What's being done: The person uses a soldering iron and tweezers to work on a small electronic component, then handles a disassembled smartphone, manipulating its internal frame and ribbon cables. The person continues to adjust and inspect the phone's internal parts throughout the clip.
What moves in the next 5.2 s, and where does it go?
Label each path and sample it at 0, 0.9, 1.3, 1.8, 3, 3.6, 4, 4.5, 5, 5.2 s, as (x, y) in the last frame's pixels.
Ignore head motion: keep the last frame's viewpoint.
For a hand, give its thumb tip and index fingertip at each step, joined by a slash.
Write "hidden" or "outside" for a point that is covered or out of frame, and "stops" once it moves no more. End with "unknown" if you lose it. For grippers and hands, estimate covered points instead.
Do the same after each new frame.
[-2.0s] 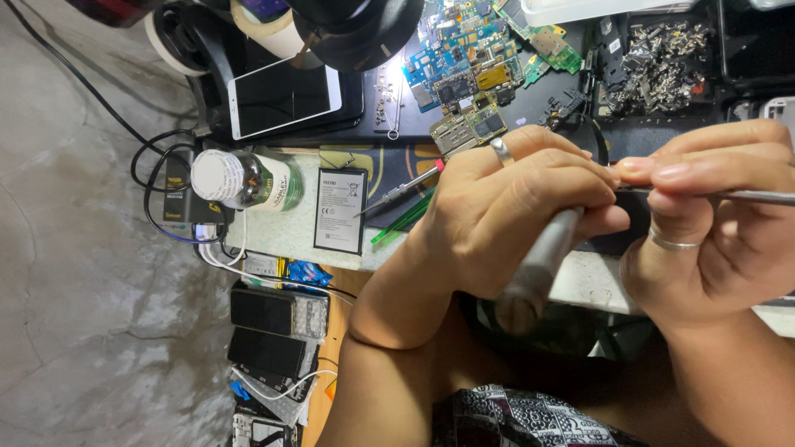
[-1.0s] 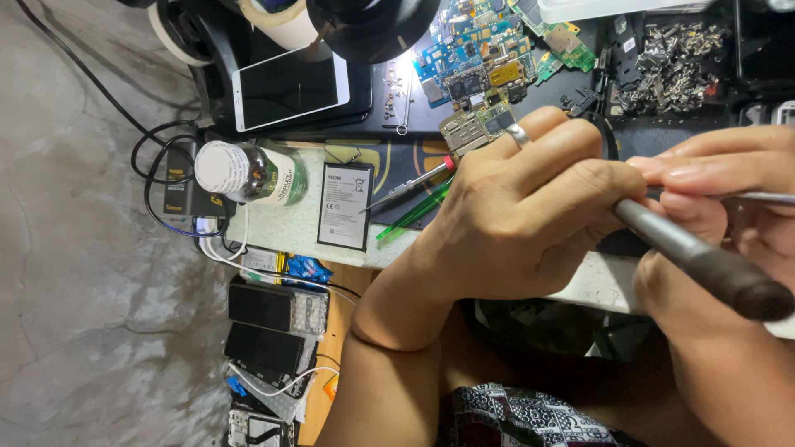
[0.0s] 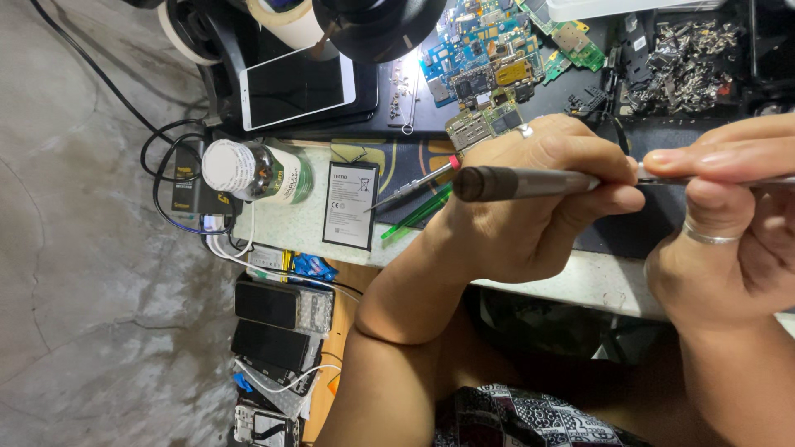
silver-handled precision knife: (540, 183) (575, 237) (670, 244) (588, 212) (617, 240) (571, 218) (515, 187) (533, 216) (566, 201) (550, 170)
metal tweezers: (745, 183) (746, 181) (760, 180) (751, 205) (740, 200) (745, 201) (751, 188) (735, 196) (742, 181) (746, 185)
disassembled white smartphone with loose screen and metal frame: (640, 214) (638, 221) hidden hidden hidden (635, 218) (646, 207) (633, 212) (639, 192) (640, 197)
left hand: (637, 198)/(617, 176) (643, 196)/(613, 176) (630, 191)/(638, 168) (636, 185)/(626, 166) (619, 182)/(606, 182) (646, 184)/(625, 153) (637, 185)/(611, 156) (636, 179)/(612, 163) (638, 162)/(607, 161) (627, 156)/(606, 151)
right hand: (686, 169)/(686, 177) (690, 162)/(689, 177) (697, 161)/(692, 179) (673, 183)/(685, 180) (676, 171)/(682, 180) (696, 175)/(688, 177) (697, 163)/(696, 167) (666, 170)/(678, 167) (664, 160)/(678, 151) (667, 162)/(681, 150)

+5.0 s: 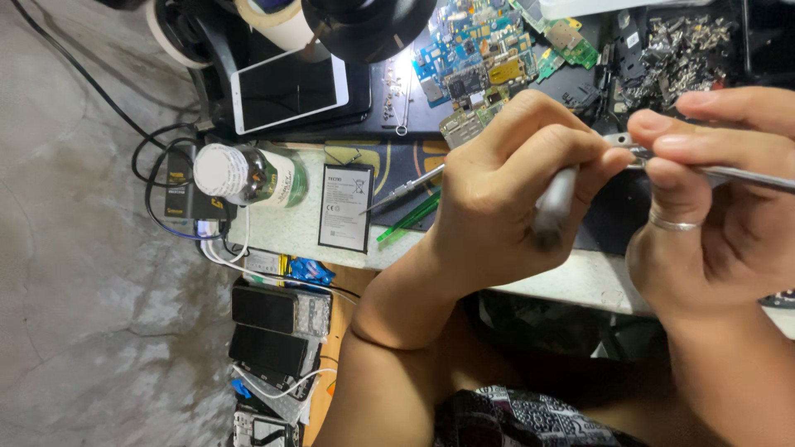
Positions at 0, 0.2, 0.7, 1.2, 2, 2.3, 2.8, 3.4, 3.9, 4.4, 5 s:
silver-handled precision knife: (558, 197) (541, 166) (457, 188) (426, 201) (447, 261) (448, 257) (445, 256) (438, 251) (439, 268) (505, 237) (537, 235)
metal tweezers: (733, 174) (737, 178) (739, 174) (737, 172) hidden hidden (702, 127) (710, 123) (719, 127) (734, 137) (745, 135)
disassembled white smartphone with loose screen and metal frame: (631, 186) (632, 192) (629, 178) (624, 168) (601, 153) (605, 147) (611, 154) (608, 152) (608, 153) (626, 157) (629, 151)
left hand: (630, 157)/(598, 156) (618, 151)/(597, 146) (582, 146)/(562, 117) (579, 165)/(541, 126) (489, 246)/(477, 243) (492, 235)/(477, 236) (489, 236)/(479, 239) (483, 230)/(472, 239) (490, 241)/(475, 248) (582, 173)/(568, 145) (587, 144)/(591, 122)
right hand: (656, 154)/(669, 144) (658, 156)/(672, 143) (650, 146)/(669, 140) (646, 141)/(654, 139) (636, 146)/(632, 129) (635, 149)/(632, 130) (647, 138)/(648, 117) (636, 124)/(643, 111) (640, 129)/(651, 120) (637, 127)/(644, 111) (640, 125)/(649, 107)

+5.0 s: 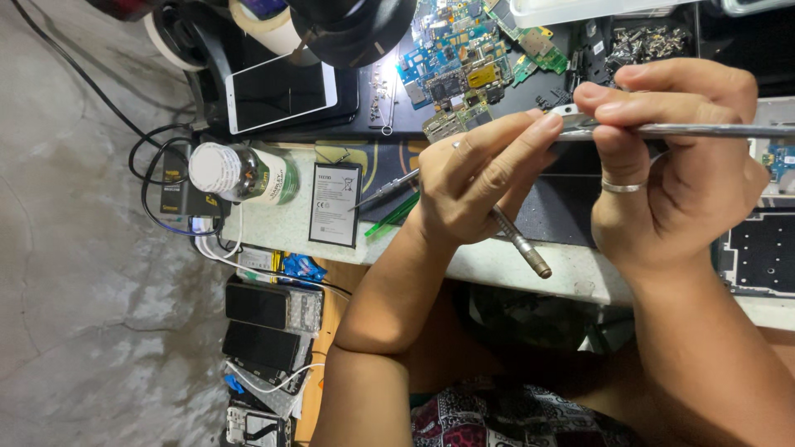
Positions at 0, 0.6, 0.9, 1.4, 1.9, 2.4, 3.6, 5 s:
silver-handled precision knife: (507, 226) (511, 233) (517, 232) (517, 230) (514, 229) (564, 199) (585, 183) (575, 182)
metal tweezers: (683, 130) (697, 120) (719, 125) (751, 132) (668, 138) (764, 142) (725, 115) (710, 140)
disassembled white smartphone with loose screen and metal frame: (586, 147) (622, 137) (625, 130) (626, 128) (623, 132) (685, 99) (636, 112) (626, 111)
left hand: (552, 142)/(550, 120) (553, 148)/(551, 127) (554, 149)/(553, 126) (549, 145)/(554, 123) (546, 149)/(548, 121) (617, 186)/(574, 87) (617, 204)/(553, 72) (600, 189)/(541, 63)
right hand: (592, 122)/(603, 107) (690, 123)/(694, 113) (704, 121)/(718, 116) (662, 164)/(691, 127) (614, 170)/(624, 139) (702, 130)/(722, 155) (686, 144)/(667, 197) (650, 176)/(642, 166)

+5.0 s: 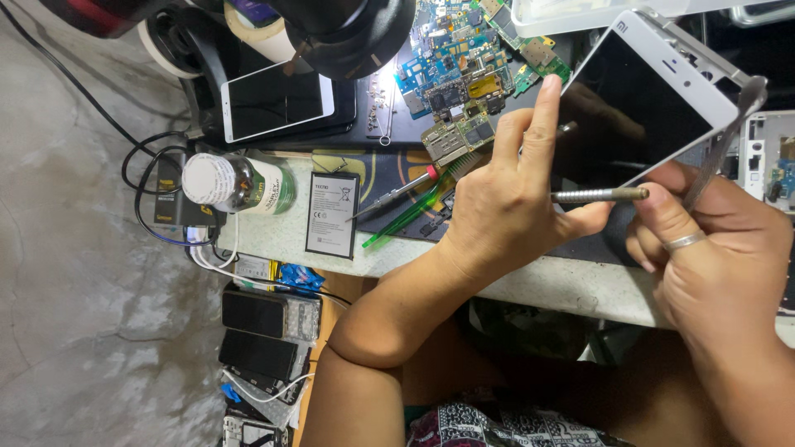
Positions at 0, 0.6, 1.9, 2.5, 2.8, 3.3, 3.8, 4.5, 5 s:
silver-handled precision knife: (576, 196) (575, 195) (550, 173) (555, 187) (562, 182) (554, 178) (556, 174) (547, 161) (531, 148)
metal tweezers: (717, 155) (733, 148) (710, 130) (684, 165) (673, 179) (663, 179) (648, 148) hidden hidden
disassembled white smartphone with loose screen and metal frame: (630, 124) (636, 119) (647, 142) (650, 157) (639, 157) (622, 160) (608, 164) (636, 158) (658, 152)
left hand: (603, 203)/(542, 76) (616, 211)/(554, 84) (612, 217)/(580, 125) (603, 255)/(608, 145) (609, 255)/(607, 146) (603, 261)/(605, 140) (601, 265)/(596, 141) (599, 242)/(586, 139) (593, 224)/(574, 116)
right hand: (654, 191)/(646, 179) (670, 173)/(665, 166) (652, 179)/(650, 155) (610, 228)/(642, 126) (616, 230)/(634, 138) (604, 232)/(622, 140) (601, 234)/(624, 130) (634, 200)/(623, 141) (679, 190)/(632, 135)

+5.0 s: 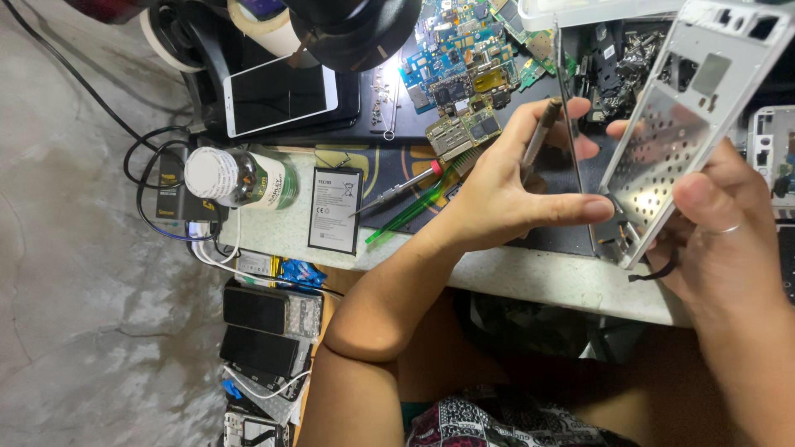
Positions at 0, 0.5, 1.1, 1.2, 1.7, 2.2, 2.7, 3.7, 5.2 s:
silver-handled precision knife: (535, 140) (518, 153) (525, 156) (535, 160) (548, 156) (494, 142) hidden hidden (533, 207)
metal tweezers: hidden hidden hidden hidden hidden outside (732, 126) (624, 215) hidden
disassembled white smartphone with loose screen and metal frame: (665, 143) (680, 145) (669, 149) (664, 151) (658, 145) (557, 117) (521, 121) (529, 118) (645, 224)
left hand: (598, 217)/(579, 107) (602, 243)/(569, 98) (605, 239)/(574, 98) (603, 241)/(583, 105) (600, 247)/(602, 113) (556, 203)/(573, 106) (518, 200)/(563, 138) (543, 217)/(547, 82) (579, 238)/(612, 125)
right hand: (687, 179)/(638, 126) (667, 196)/(658, 118) (627, 228)/(674, 109) (628, 232)/(674, 112) (613, 228)/(672, 119) outside/(757, 81) (608, 225)/(605, 198) (677, 157)/(691, 146) (622, 206)/(608, 177)

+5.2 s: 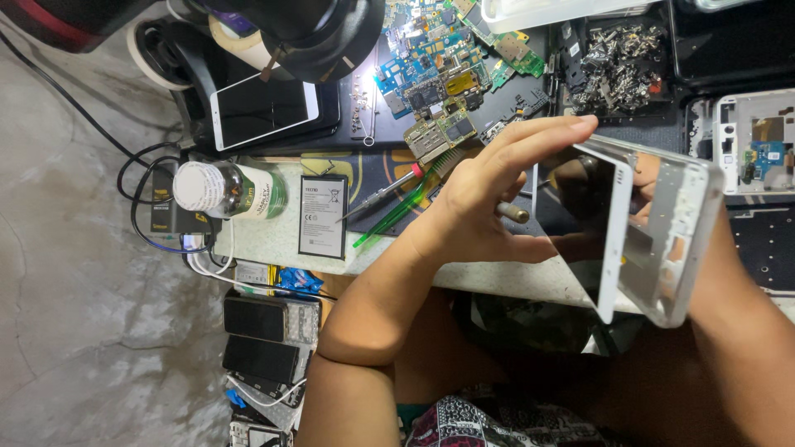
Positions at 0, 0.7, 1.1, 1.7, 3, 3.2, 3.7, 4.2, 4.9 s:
silver-handled precision knife: (509, 211) (540, 243) (529, 237) (450, 148) (444, 140) (443, 138) (461, 165) (461, 159) hidden
disassembled white smartphone with loose screen and metal frame: (621, 223) (640, 255) (636, 250) (519, 140) (511, 130) (517, 131) (499, 120) stops
left hand: (558, 239)/(576, 130) (574, 259)/(597, 163) (565, 258)/(594, 162) (542, 229)/(519, 94) (532, 217)/(502, 86) (533, 221)/(500, 95) (512, 181)/(512, 139) (498, 170)/(505, 128) (522, 196)/(514, 134)
right hand: (602, 206)/(587, 177) (591, 231)/(587, 185) (593, 230)/(583, 179) (560, 214)/(574, 179) (553, 228)/(578, 173) (552, 229)/(577, 179) (568, 232)/(596, 132) (566, 234)/(599, 149) (543, 247)/(574, 175)

